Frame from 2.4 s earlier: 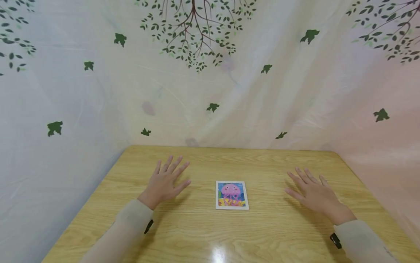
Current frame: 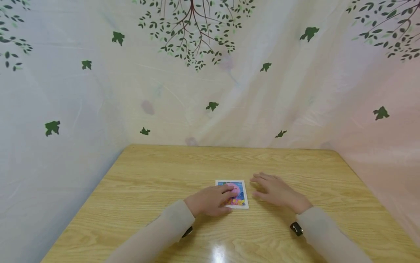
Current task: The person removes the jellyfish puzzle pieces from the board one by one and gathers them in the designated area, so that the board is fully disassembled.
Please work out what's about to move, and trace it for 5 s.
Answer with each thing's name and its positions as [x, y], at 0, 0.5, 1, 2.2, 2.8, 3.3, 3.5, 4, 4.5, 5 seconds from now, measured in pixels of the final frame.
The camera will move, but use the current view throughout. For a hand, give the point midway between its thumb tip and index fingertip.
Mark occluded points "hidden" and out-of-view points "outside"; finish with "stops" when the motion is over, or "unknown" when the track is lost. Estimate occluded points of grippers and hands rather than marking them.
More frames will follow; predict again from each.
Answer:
blue and pink corner puzzle piece: [239, 186] [239, 186] [239, 186] [239, 184] [268, 183] [293, 184] [297, 186] stops
right hand: [253, 186] [243, 187] [241, 188] [242, 183] [269, 180] [293, 182] [296, 183] [298, 185] [294, 180] [277, 179]

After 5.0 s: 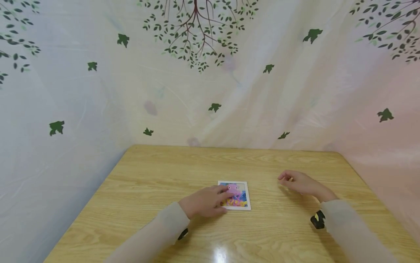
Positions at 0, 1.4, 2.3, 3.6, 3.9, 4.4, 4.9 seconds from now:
pink puzzle piece with jellyfish eyes: [233, 187] [233, 187] [232, 187] [236, 185] [256, 183] [284, 185] [288, 187]
right hand: [280, 181] [238, 186] [236, 186] [240, 182] [258, 181] [283, 182] [288, 185]

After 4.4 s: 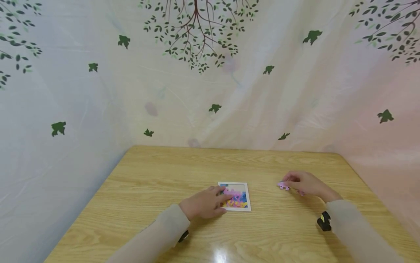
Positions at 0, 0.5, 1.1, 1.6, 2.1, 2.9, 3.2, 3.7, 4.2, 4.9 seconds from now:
blue and pink corner puzzle piece: [224, 186] [224, 186] [224, 186] [224, 186] [224, 186] [224, 186] [224, 186] [224, 186] [223, 187] [244, 183]
right hand: [283, 183] [288, 186] [287, 187] [285, 185] [266, 181] [231, 186] [230, 186] [228, 186] [226, 184] [245, 180]

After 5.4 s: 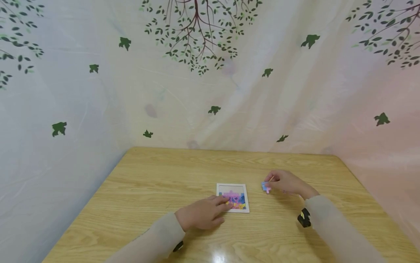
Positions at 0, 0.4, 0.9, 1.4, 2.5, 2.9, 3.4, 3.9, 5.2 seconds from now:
pink and dark blue edge puzzle piece: [240, 199] [240, 199] [240, 199] [240, 199] [241, 198] [241, 197] [241, 196] [243, 194] [300, 201]
right hand: [266, 183] [272, 185] [274, 186] [270, 185] [243, 196] [244, 196] [244, 195] [246, 193] [301, 200]

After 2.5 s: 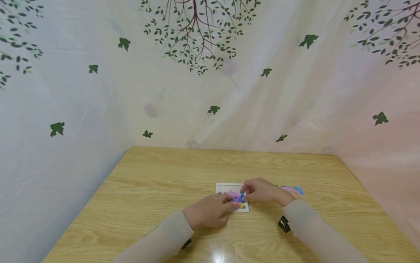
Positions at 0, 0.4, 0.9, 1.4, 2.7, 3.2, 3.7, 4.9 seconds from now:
pink and dark blue edge puzzle piece: [240, 197] [240, 197] [240, 196] [243, 194] [299, 201] stops
right hand: [242, 196] [243, 196] [243, 195] [245, 192] [300, 199] [302, 200] [301, 200] [280, 192]

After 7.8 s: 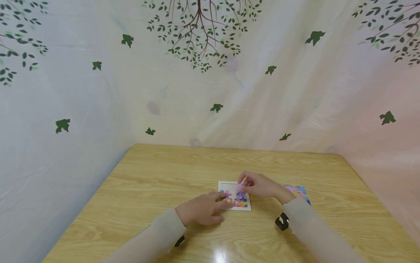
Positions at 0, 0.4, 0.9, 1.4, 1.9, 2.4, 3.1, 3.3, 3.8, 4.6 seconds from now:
pink and purple puzzle piece with tentacles: [241, 190] [261, 193] [285, 195] [292, 197] stops
right hand: [240, 187] [259, 189] [284, 191] [291, 195] [290, 195] [290, 195] [284, 194] [279, 193] [261, 191] [231, 193]

